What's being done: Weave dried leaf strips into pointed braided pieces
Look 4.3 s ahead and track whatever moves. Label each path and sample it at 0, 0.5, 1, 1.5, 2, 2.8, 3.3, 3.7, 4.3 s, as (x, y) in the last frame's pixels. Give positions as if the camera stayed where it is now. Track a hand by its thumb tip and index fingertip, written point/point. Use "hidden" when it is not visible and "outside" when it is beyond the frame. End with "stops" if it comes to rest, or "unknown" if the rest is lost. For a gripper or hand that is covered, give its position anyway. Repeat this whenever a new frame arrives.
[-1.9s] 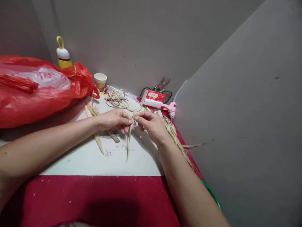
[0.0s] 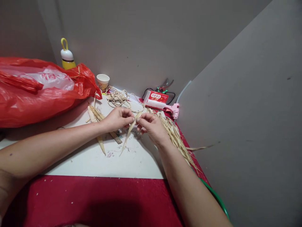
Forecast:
narrow dried leaf strip: (131, 128) (130, 128) (131, 129) (130, 128) (131, 128) (132, 126) (132, 126) (134, 122) (134, 120)
left hand: (135, 121)/(134, 122) (133, 121)/(134, 122) (133, 124)/(133, 125) (133, 123)/(133, 124) (134, 124)/(133, 124) (136, 118)/(132, 118) (134, 117)/(131, 117) (134, 115)/(130, 114) (130, 108)/(126, 107)

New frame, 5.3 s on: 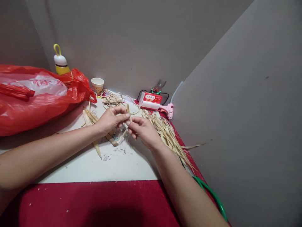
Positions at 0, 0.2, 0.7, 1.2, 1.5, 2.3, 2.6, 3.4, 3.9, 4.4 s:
narrow dried leaf strip: (128, 120) (153, 105) (171, 122) hidden hidden hidden hidden hidden hidden hidden
wide tapered dried leaf: (93, 117) (93, 117) (103, 110) (113, 104) (114, 99) (126, 128) (126, 123) (124, 130) stops
left hand: (133, 116)/(127, 118) (128, 112)/(127, 111) (105, 130)/(107, 132) (114, 111)/(115, 110) (119, 94)/(120, 92) (130, 124)/(127, 119) (127, 122)/(127, 120) (131, 123)/(127, 123) (131, 123)/(126, 122) (128, 124)/(127, 126)
right hand: (125, 122)/(126, 127) (150, 111)/(148, 117) (173, 122)/(175, 132) (145, 131)/(142, 132) (144, 120)/(142, 121) (123, 126)/(127, 129) (126, 123)/(128, 127) (127, 123)/(129, 125) (128, 123)/(128, 125) (127, 124)/(128, 128)

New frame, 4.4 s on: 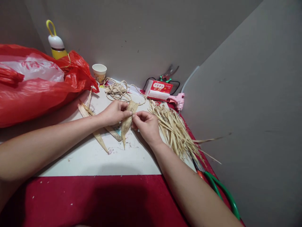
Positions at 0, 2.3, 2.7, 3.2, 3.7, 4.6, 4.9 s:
wide tapered dried leaf: (127, 122) (129, 119) (134, 126) (135, 127) (135, 127) (137, 122) (136, 117)
left hand: (133, 115)/(132, 116) (137, 107)/(129, 109) (139, 120)/(136, 112) (137, 118)/(135, 119) (137, 118)/(134, 120) (139, 116)/(135, 115) (137, 112)/(134, 110)
right hand: (132, 115)/(133, 119) (175, 104)/(176, 108) (135, 113)/(138, 118) (135, 116)/(140, 120) (134, 119)/(140, 122) (133, 116)/(140, 119) (138, 110)/(142, 114)

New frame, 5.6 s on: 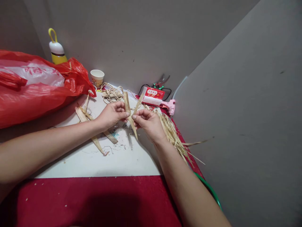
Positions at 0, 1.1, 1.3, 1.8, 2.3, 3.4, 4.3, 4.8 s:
wide tapered dried leaf: (130, 117) (122, 106) (124, 109) (131, 124) (130, 126) (120, 103) (132, 125) (133, 129)
thin dried leaf strip: (138, 106) (182, 108) hidden hidden hidden hidden hidden hidden
left hand: (132, 115)/(129, 112) (125, 110)/(121, 107) (128, 112)/(123, 108) (135, 125)/(131, 121) (134, 123)/(131, 122) (124, 110)/(120, 107) (135, 121)/(130, 121) (134, 124)/(131, 124)
right hand: (131, 116)/(135, 117) (181, 115)/(184, 114) (171, 124)/(173, 124) (131, 118)/(134, 119) (130, 121)/(136, 123) (186, 98)/(188, 99) (135, 117)/(136, 119) (133, 123)/(135, 124)

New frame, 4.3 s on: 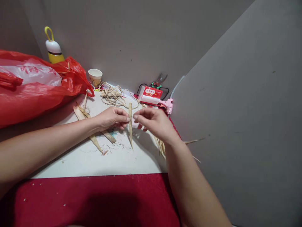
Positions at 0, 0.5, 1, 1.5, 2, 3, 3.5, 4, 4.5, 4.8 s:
wide tapered dried leaf: (130, 124) (131, 128) (130, 128) (129, 127) (130, 128) (129, 128) (129, 110) (129, 119) (129, 128) (146, 106)
left hand: (133, 121)/(128, 120) (132, 123)/(129, 123) (131, 122)/(129, 122) (133, 121)/(131, 121) (132, 123)/(130, 123) (130, 121)/(129, 120) (128, 111)/(125, 110) (126, 110)/(123, 109) (133, 120)/(129, 120) (133, 115)/(129, 119)
right hand: (133, 117)/(134, 118) (131, 122)/(134, 124) (131, 121)/(132, 123) (131, 120)/(134, 121) (131, 122)/(134, 122) (135, 120)/(135, 122) (155, 108)/(157, 108) unknown

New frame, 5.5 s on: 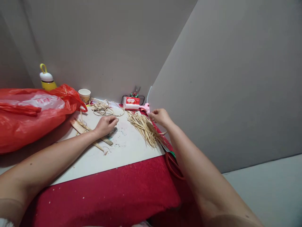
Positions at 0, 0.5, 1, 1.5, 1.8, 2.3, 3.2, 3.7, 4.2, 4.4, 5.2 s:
long pointed dried leaf: (105, 139) (104, 137) (121, 118) (125, 121) (126, 122) (125, 132) (88, 151) stops
bunch of dried leaf strips: (144, 128) (144, 128) (144, 128) (144, 128) (144, 128) (144, 128) (144, 128) (144, 128) (144, 118) (144, 118) (150, 121)
short dried leaf sliver: hidden hidden hidden hidden hidden (84, 119) (147, 105) hidden hidden hidden hidden
left hand: (118, 120)/(117, 125) (113, 112)/(112, 122) (117, 122)/(118, 119) (109, 114)/(110, 115) (104, 127)/(107, 127) (96, 96)/(100, 100) (111, 109)/(112, 110) (117, 117)/(115, 119) (117, 120)/(116, 121) (118, 122)/(116, 123) (107, 109)/(107, 109)
right hand: (148, 115)/(150, 118) (109, 142)/(111, 142) (129, 117)/(130, 119) (141, 113)/(142, 118) (143, 113)/(143, 117) (137, 112)/(137, 117) (154, 111)/(151, 113) (154, 124)/(157, 122) (141, 127)/(144, 118) (147, 125)/(144, 116) (130, 127)/(126, 123)

